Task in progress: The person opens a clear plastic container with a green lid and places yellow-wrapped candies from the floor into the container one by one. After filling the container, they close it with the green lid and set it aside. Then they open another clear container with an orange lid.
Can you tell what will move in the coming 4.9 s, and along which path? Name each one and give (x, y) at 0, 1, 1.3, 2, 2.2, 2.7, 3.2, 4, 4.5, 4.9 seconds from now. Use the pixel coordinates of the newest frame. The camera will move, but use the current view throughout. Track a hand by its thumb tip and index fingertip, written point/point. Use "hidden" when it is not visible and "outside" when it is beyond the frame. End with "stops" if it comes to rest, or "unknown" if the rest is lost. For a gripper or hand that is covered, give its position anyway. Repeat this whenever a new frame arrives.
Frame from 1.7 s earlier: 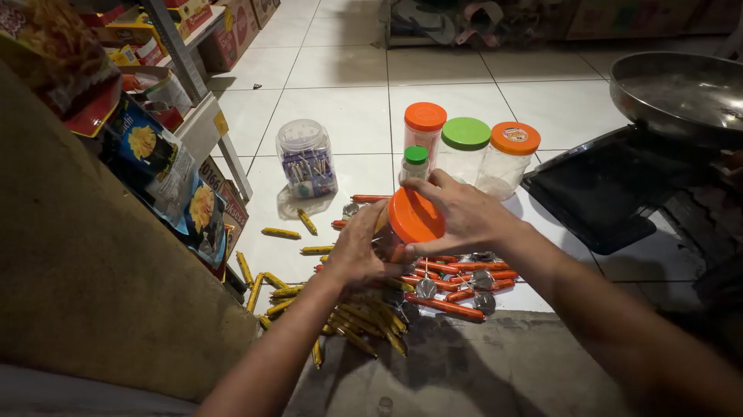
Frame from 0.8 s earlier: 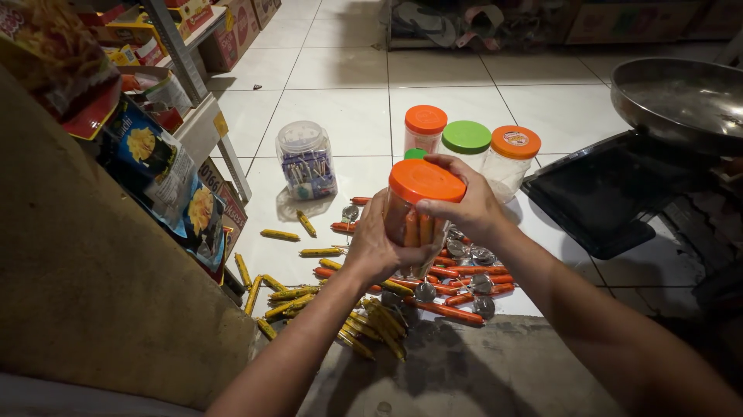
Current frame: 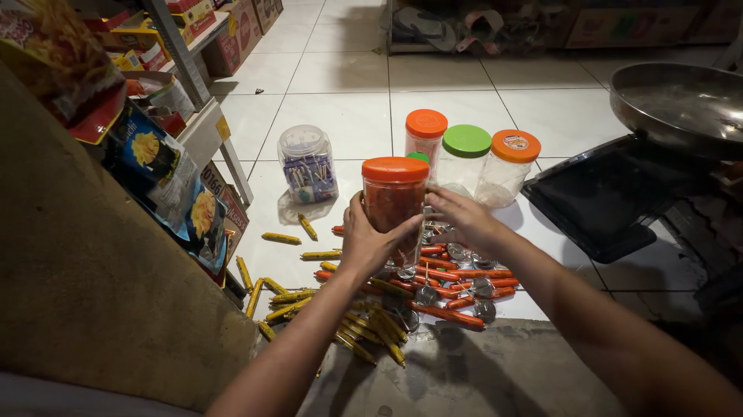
filled snack jar with orange lid: (394, 206) (365, 150) (361, 154) (353, 156) stops
clear plastic jar: (460, 171) (460, 171) (460, 171) (460, 171) (460, 171) (460, 171) (454, 170) (431, 187) (410, 210) (403, 226)
large green lid: (467, 140) (467, 140) (467, 140) (467, 140) (467, 140) (467, 140) (462, 133) (445, 140) (436, 185) (435, 208)
left hand: (418, 222)/(359, 192) (335, 135)/(338, 138) (339, 141)/(340, 140) (353, 149)/(342, 153) (366, 151)/(354, 151) (385, 154)/(382, 154) (381, 168)/(381, 169) (446, 192)/(407, 146) (424, 252)/(390, 179) (429, 261)/(396, 189)
right hand: (433, 198)/(423, 189) (361, 160)/(377, 137) (364, 166)/(376, 139) (361, 158)/(382, 131) (372, 156)/(390, 132) (443, 131)/(470, 102) (445, 151)/(482, 110) (441, 153)/(456, 122) (438, 212)/(447, 155) (416, 203)/(442, 175)

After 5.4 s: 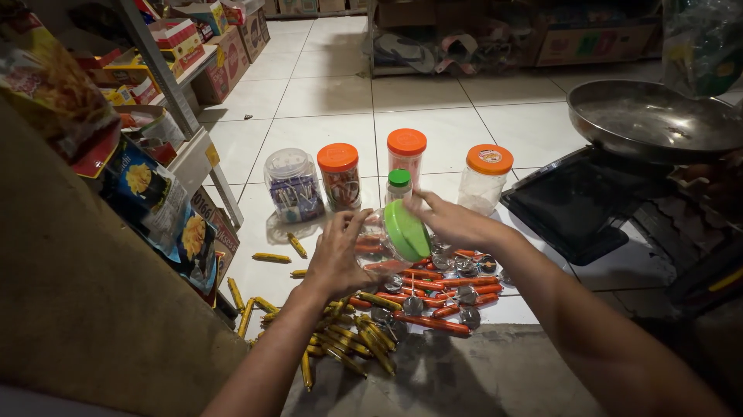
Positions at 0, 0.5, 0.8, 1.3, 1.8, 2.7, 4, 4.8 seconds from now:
clear plastic jar: (377, 247) (376, 247) (377, 251) (374, 252) (361, 251) (354, 266) (320, 294) (321, 298)
large green lid: (407, 231) (405, 231) (407, 237) (416, 227) (446, 236) (438, 250) (432, 268) (432, 268)
yellow-wrapped candy stick: hidden hidden hidden hidden hidden hidden (363, 213) (322, 294)
left hand: (390, 285)/(370, 212) (389, 289)/(365, 215) (390, 296)/(368, 219) (390, 296)/(371, 220) (376, 254)/(342, 224) (360, 273)/(329, 241) (334, 341)/(283, 273) (325, 344)/(300, 274)
right hand: (406, 205)/(419, 191) (403, 265)/(399, 192) (399, 233)/(409, 209) (413, 249)/(405, 198) (446, 251)/(465, 221) (421, 259)/(430, 240) (389, 211)/(382, 209) (336, 322)/(340, 307)

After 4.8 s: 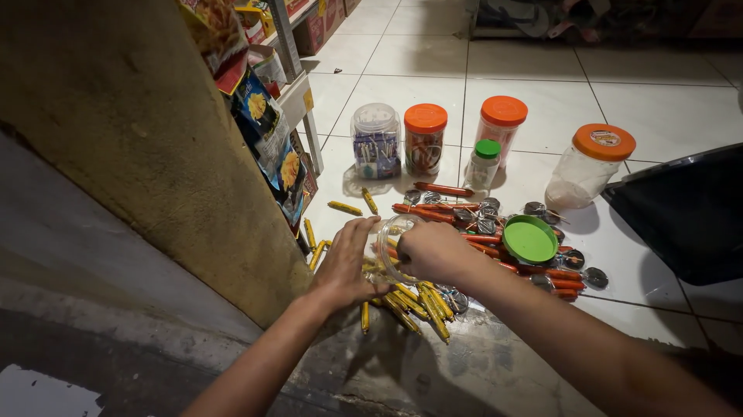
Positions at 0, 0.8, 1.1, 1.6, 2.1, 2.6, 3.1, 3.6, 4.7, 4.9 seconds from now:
clear plastic jar: (388, 250) (360, 221) (358, 219) (370, 224) (371, 229) (365, 228) (373, 228) stops
yellow-wrapped candy stick: hidden (402, 261) (419, 223) (397, 223) (372, 233) hidden hidden hidden hidden hidden
yellow-wrapped candy stick: hidden hidden hidden hidden (432, 319) (436, 321) (441, 224) (419, 191) hidden hidden
left hand: (389, 290)/(376, 221) (372, 245)/(334, 191) (367, 242)/(331, 190) (378, 251)/(344, 193) (373, 254)/(351, 198) (368, 255)/(341, 198) (379, 257)/(349, 198) (382, 258)/(358, 198) (377, 255)/(350, 197) (378, 257)/(349, 199)
right hand: (403, 273)/(408, 260) (414, 257)/(409, 244) (434, 229)/(433, 222) (406, 220)/(404, 211) (380, 238)/(381, 232) (418, 306)/(433, 298) (459, 200)/(453, 207) (448, 198)/(447, 191) (437, 313)/(449, 303) (436, 318)/(447, 299)

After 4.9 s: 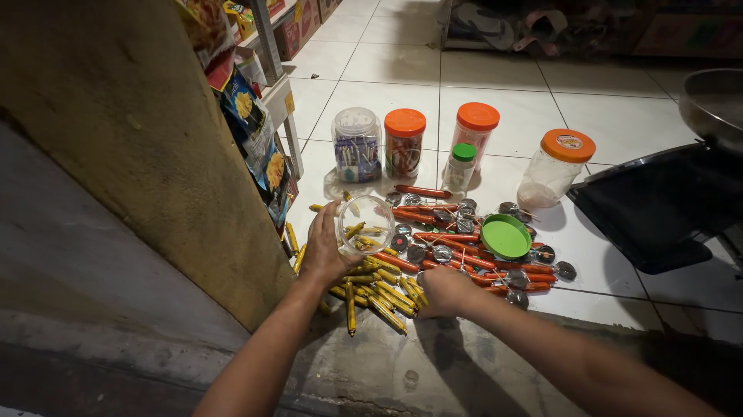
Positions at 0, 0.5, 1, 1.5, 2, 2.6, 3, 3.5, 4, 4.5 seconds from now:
clear plastic jar: (362, 231) (360, 232) (368, 237) (363, 234) (363, 235) (363, 236) (364, 235) (361, 237) (345, 230) (347, 232)
yellow-wrapped candy stick: (414, 293) (426, 250) (384, 237) (375, 232) hidden hidden hidden hidden hidden hidden
yellow-wrapped candy stick: hidden (424, 298) (424, 298) (424, 298) (419, 287) (419, 280) (429, 220) (358, 242) hidden hidden
left hand: (365, 258)/(335, 201) (360, 259)/(332, 201) (363, 253)/(347, 203) (368, 253)/(340, 204) (365, 254)/(337, 203) (361, 256)/(339, 204) (364, 255)/(338, 205) (359, 259)/(344, 208) (350, 252)/(317, 204) (351, 255)/(320, 205)
right hand: (423, 315)/(433, 297) (444, 250)/(451, 261) (402, 253)/(410, 249) (385, 239)/(389, 241) (425, 308)/(436, 294) (423, 289)/(439, 291) (442, 226)/(442, 232) (363, 250)/(373, 246) (406, 295)/(411, 289) (407, 308)/(415, 301)

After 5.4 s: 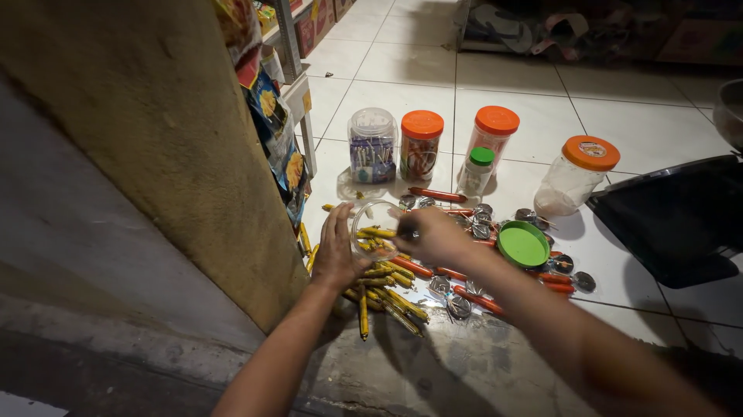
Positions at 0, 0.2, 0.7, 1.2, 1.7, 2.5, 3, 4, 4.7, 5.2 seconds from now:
clear plastic jar: (374, 235) (374, 237) (367, 236) (365, 238) (379, 238) (391, 240) (417, 231) (438, 231) (439, 231) (442, 225)
yellow-wrapped candy stick: (407, 305) (407, 305) (407, 305) (410, 296) (442, 216) (391, 235) hidden hidden hidden hidden
yellow-wrapped candy stick: hidden hidden hidden hidden hidden (369, 319) (369, 319) (369, 319) (372, 257) (407, 220)
left hand: (383, 255)/(350, 203) (383, 256)/(349, 206) (366, 261)/(341, 208) (367, 257)/(341, 207) (372, 258)/(356, 206) (391, 261)/(374, 208) (421, 261)/(390, 201) (383, 278)/(365, 268) (381, 258)/(378, 264) (408, 231)/(402, 213)
right hand: (399, 244)/(401, 240) (384, 247)/(388, 245) (417, 274)/(420, 270) (421, 308)/(429, 303) (463, 224)/(467, 234) (394, 246)/(404, 237) (427, 224)/(435, 195) (444, 265)/(456, 198) (442, 260)/(454, 193) (442, 253)/(459, 187)

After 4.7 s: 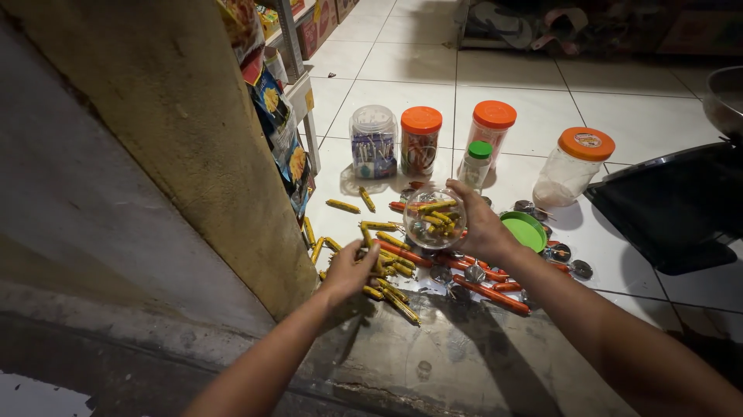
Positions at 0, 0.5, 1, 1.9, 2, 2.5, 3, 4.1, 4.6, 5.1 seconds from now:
clear plastic jar: (434, 220) (437, 214) (445, 210) (435, 205) (435, 205) (432, 213) (427, 218) (441, 209) (436, 214) (434, 215)
yellow-wrapped candy stick: (370, 246) (402, 208) (458, 193) (449, 209) (449, 208) hidden hidden hidden hidden hidden
yellow-wrapped candy stick: hidden hidden hidden hidden hidden hidden hidden (400, 196) (435, 211) hidden
left hand: (379, 248)/(377, 254) (405, 220)/(398, 203) (448, 209)/(447, 196) (450, 214)/(452, 199) (453, 213)/(454, 195) (384, 225)/(374, 232) (363, 269)/(356, 261) (377, 205)/(379, 209) (431, 220)/(431, 210) (394, 245)/(385, 243)
right hand: (438, 248)/(448, 184) (438, 242)/(453, 177) (443, 238)/(461, 174) (452, 220)/(453, 171) (449, 228)/(456, 174) (437, 237)/(453, 178) (432, 247)/(446, 184) (443, 236)/(464, 176) (438, 234)/(455, 181) (438, 238)/(455, 182)

